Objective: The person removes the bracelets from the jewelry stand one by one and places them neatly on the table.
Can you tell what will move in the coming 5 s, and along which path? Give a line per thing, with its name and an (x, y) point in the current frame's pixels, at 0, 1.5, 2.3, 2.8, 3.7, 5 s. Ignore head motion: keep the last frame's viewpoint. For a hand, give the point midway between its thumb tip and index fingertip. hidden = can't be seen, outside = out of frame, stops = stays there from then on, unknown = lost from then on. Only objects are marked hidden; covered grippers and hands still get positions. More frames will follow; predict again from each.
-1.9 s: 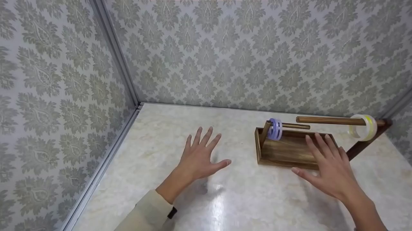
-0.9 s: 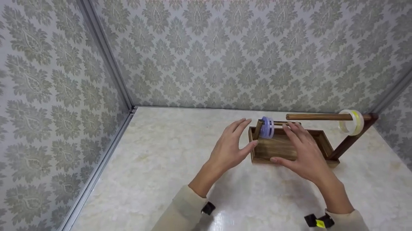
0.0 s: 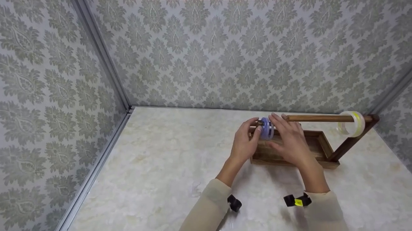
pale lilac bracelet: (272, 128) (271, 129) (271, 129) (273, 129) (291, 128) (276, 164)
right hand: (265, 129) (264, 128) (264, 128) (266, 128) (286, 132) (273, 162)

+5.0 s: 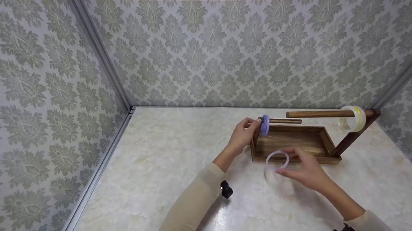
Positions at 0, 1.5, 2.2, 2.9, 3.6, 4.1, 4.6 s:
pale lilac bracelet: (277, 161) (268, 177) stops
right hand: (275, 159) (265, 175) (265, 174) (273, 136) (263, 124) stops

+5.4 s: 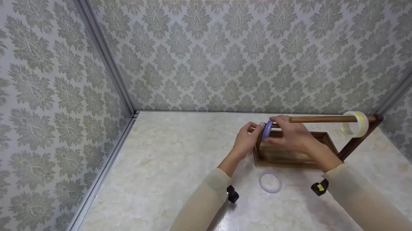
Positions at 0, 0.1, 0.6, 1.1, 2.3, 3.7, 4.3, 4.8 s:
lavender bracelet: (268, 130) (268, 130) (272, 129) (289, 131) (309, 142) (294, 182) stops
right hand: (264, 129) (263, 129) (266, 128) (282, 131) (305, 141) (290, 180) stops

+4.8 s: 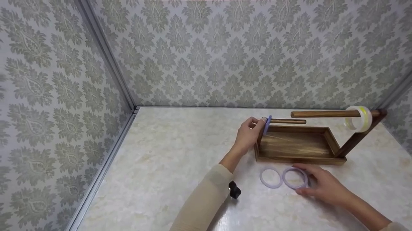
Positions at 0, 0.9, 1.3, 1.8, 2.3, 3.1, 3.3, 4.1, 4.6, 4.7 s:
right hand: (289, 176) (291, 175) (289, 175) (290, 174) (291, 175) (290, 174) (291, 175) (293, 163) (279, 138) (277, 135)

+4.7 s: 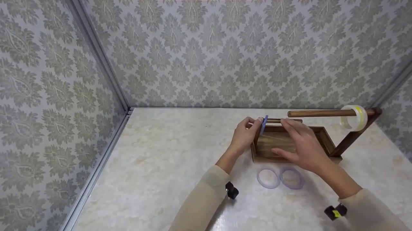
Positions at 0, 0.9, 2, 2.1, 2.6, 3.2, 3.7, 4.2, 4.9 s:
blue-violet bracelet: (264, 124) (264, 124) (267, 125) (267, 125) (267, 125) (272, 123) (291, 125) (303, 127) (312, 148)
right hand: (274, 135) (258, 124) (257, 124) (258, 124) (261, 124) (268, 122) (284, 124) (297, 127) (305, 148)

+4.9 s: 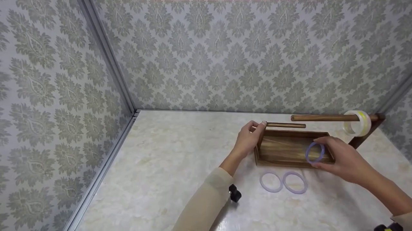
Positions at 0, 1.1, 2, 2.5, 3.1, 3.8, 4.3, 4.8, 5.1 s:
blue-violet bracelet: (315, 153) (319, 177) (317, 179) stops
right hand: (308, 152) (313, 175) (312, 177) (312, 178) (312, 178) (309, 172) (334, 146) (389, 105) (377, 107)

